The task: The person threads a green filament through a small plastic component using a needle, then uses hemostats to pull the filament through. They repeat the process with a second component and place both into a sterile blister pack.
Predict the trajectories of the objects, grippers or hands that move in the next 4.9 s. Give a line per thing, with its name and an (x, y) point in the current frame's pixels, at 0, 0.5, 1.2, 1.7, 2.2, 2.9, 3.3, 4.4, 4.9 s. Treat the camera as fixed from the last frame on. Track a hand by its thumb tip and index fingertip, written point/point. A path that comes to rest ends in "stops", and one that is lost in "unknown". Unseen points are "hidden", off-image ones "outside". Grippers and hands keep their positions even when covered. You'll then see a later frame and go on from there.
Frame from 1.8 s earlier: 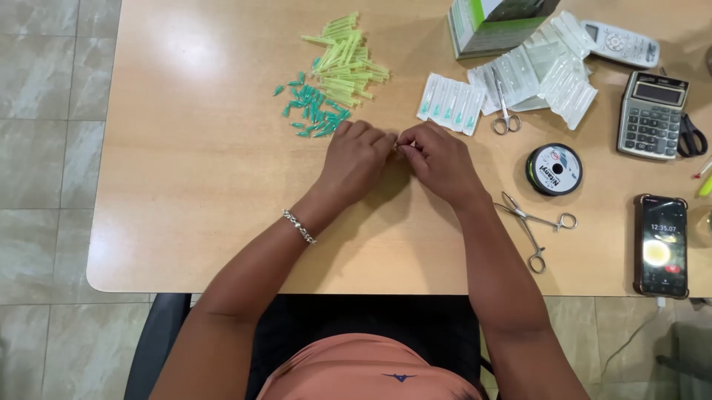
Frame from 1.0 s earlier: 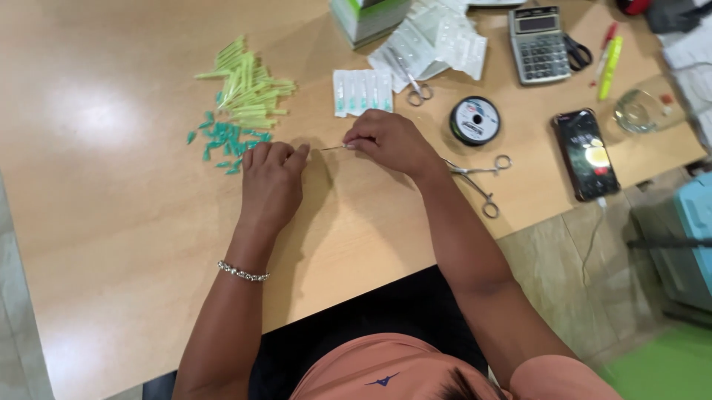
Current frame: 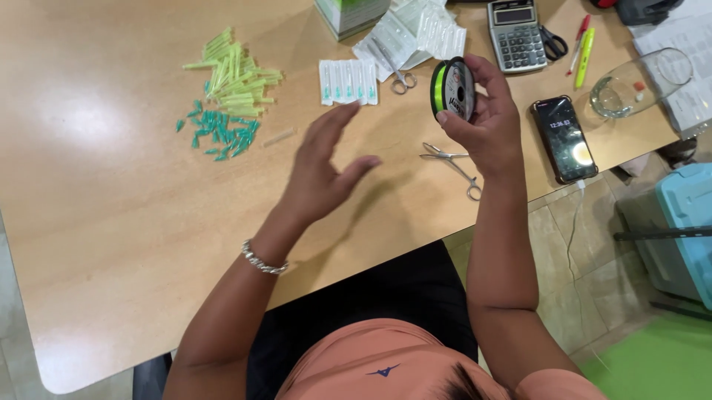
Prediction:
black spool of green line: (454, 90) (436, 115) (456, 168) (430, 169) (422, 134) (444, 120) (462, 116) (473, 147) (454, 160)
left hand: (378, 160)/(358, 105) (395, 141)/(375, 102) (301, 122)/(307, 122) (181, 87)/(183, 85) (331, 161)/(301, 125) (373, 174)/(376, 170) (217, 146)/(230, 134) outside unknown
right hand: (440, 115)/(467, 61) (452, 134)/(440, 81) (481, 190)/(438, 125) (436, 192)/(413, 141) (418, 136)/(428, 111) (447, 113)/(453, 111) (484, 105)/(471, 112) (469, 123)/(466, 116) (438, 148)/(435, 140)

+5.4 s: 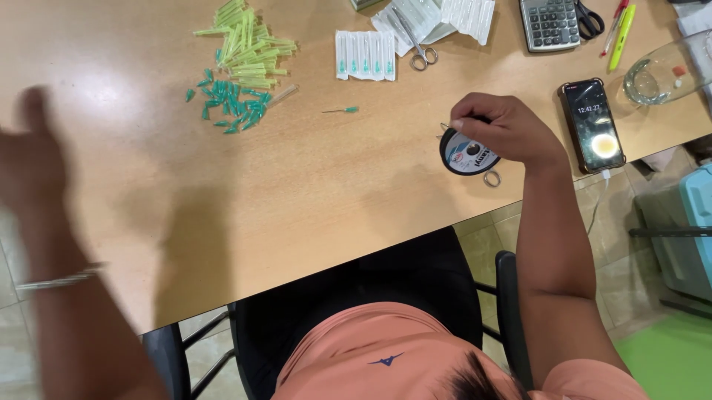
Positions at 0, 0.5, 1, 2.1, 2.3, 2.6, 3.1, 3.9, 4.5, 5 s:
black spool of green line: (471, 148) (447, 159) (447, 158) (475, 89) stops
small steel scissors: (416, 46) (416, 46) (416, 46) (416, 46) (416, 46) (412, 42) (412, 46) (447, 136) (441, 129) (444, 128)
left hand: (40, 106)/outside (427, 148)/(418, 133) (410, 130)/(413, 131) (427, 109)/(425, 121) (425, 120)/(427, 125) (431, 115)/(431, 123) (429, 103)/(433, 108) (426, 96)/(430, 98) stops
right hand: (459, 125)/(452, 123) (427, 143)/(421, 140) (431, 147)/(432, 132) (438, 54)/(438, 33) (434, 40)/(434, 33) (423, 55)/(425, 43) (429, 62)/(430, 62) (448, 139)/(442, 159) (433, 135)/(438, 145) (433, 148)/(438, 147)

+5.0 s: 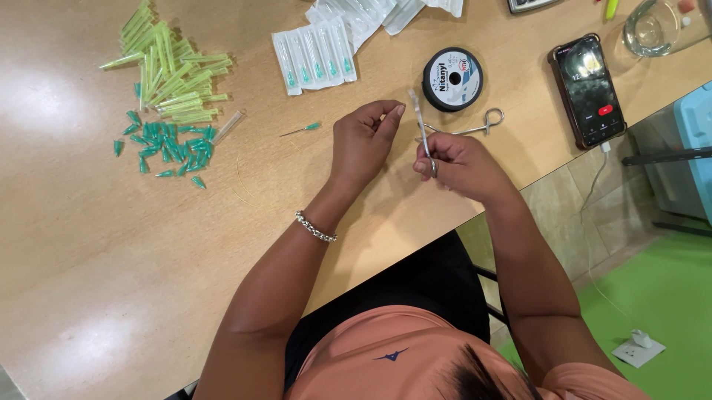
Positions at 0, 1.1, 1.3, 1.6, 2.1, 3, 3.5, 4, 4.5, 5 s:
needle with teal hub: (303, 130) (303, 130) (303, 130) (303, 130) (270, 133) (200, 141) (199, 146) (204, 149) stops
small steel scissors: (424, 134) (405, 115) stops
thin piece of green line: (403, 107) (294, 135) (262, 130) (315, 190) (290, 172) (240, 135) (243, 157) stops
left hand: (396, 109)/(404, 108) (291, 145)/(297, 126) (255, 141)/(273, 115) (210, 133)/(213, 116) (295, 137)/(305, 140) (190, 145)/(180, 131) (185, 149)/(178, 137) (191, 152)/(183, 141) stops
right hand: (414, 166)/(420, 162) (292, 189)/(300, 145) (255, 157)/(266, 137) (305, 117)/(298, 108) (374, 46)/(375, 44) (240, 134)/(239, 129) (250, 150)/(252, 154) (251, 155)/(251, 161) (251, 155)/(253, 162) (259, 153)/(258, 161)

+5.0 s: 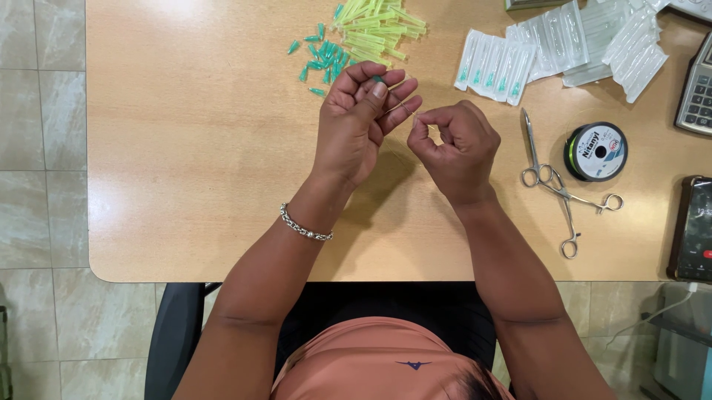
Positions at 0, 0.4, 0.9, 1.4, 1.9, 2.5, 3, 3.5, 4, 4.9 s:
needle with teal hub: (389, 90) (389, 90) (389, 91) (389, 91) (391, 92) (388, 91) (369, 79) (373, 79) (391, 92) (428, 138)
thin piece of green line: (415, 116) (414, 116) (413, 117) (415, 118) (413, 115) (410, 109) (402, 107) hidden hidden (429, 181)
left hand: (383, 86)/(382, 74) (384, 86)/(382, 74) (385, 86)/(382, 74) (384, 87)/(383, 75) (386, 88)/(385, 75) (384, 87)/(380, 74) (363, 75)/(358, 53) (369, 76)/(363, 53) (389, 89)/(383, 62) (428, 130)/(430, 122)
right hand: (424, 118)/(424, 124) (425, 119)/(424, 124) (421, 118)/(422, 124) (427, 122)/(425, 125) (427, 119)/(425, 126) (408, 117)/(417, 101) (409, 122)/(438, 107) (404, 127)/(431, 98) (407, 123)/(437, 97) (568, 45)/(594, 48)

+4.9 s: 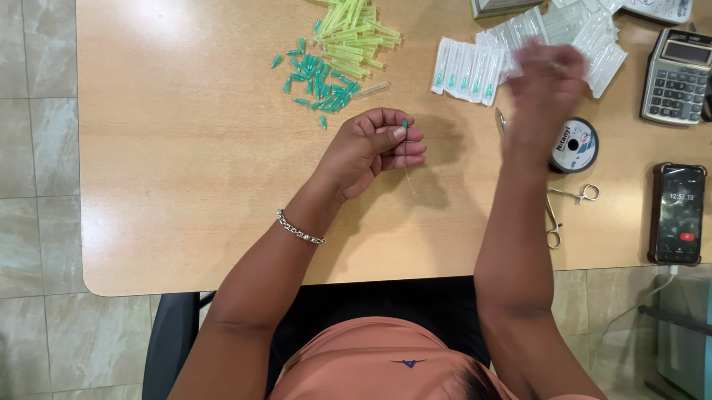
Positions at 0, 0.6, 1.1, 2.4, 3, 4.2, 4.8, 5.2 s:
needle with teal hub: (405, 139) (403, 138) (403, 136) (402, 135) (403, 136) (408, 133) (425, 146) (429, 147)
curved steel hemostat: (557, 202) (557, 202) (557, 202) (557, 202) (557, 202) (560, 207) (556, 217) (553, 221)
thin piece of green line: (409, 181) (404, 174) (402, 169) (404, 117) (405, 117) hidden hidden hidden
left hand: (405, 132)/(407, 125) (404, 133)/(405, 125) (404, 132)/(405, 123) (404, 131)/(404, 123) (405, 132)/(405, 124) (406, 130)/(401, 125) (416, 140)/(407, 135) (420, 143)/(413, 137)
right hand: (528, 47)/(551, 49) (493, 61)/(495, 60) (441, 82)/(444, 84) (407, 112)/(408, 112) (411, 108)/(412, 110) (546, 238)/(559, 212) (551, 257)/(568, 224) (553, 262)/(569, 227)

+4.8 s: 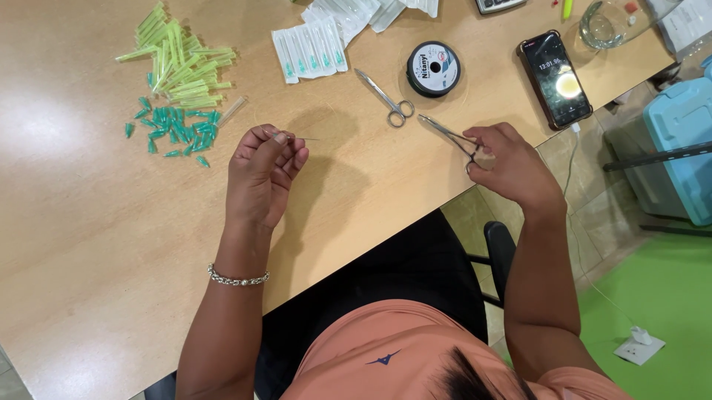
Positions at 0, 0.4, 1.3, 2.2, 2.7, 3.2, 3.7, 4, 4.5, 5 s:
needle with teal hub: (297, 138) (300, 137) (307, 127) (301, 127) (306, 131) stops
curved steel hemostat: (454, 137) (455, 141) (435, 157) (308, 172) (314, 173) (319, 173) (316, 171) (317, 170) (309, 172) (316, 171)
left hand: (285, 137)/(276, 136) (289, 138)/(281, 135) (292, 134)/(283, 132) (288, 137)/(281, 133) (289, 136)/(296, 135) (295, 138)/(300, 139) stops
right hand: (471, 173)/(470, 137) (475, 176)/(474, 139) (421, 175)/(412, 165) (312, 212)/(319, 204) (312, 212)/(327, 201) (319, 214)/(327, 204) (318, 210)/(327, 204) (321, 209)/(329, 206) (325, 214)/(327, 214) (322, 216)/(331, 213)

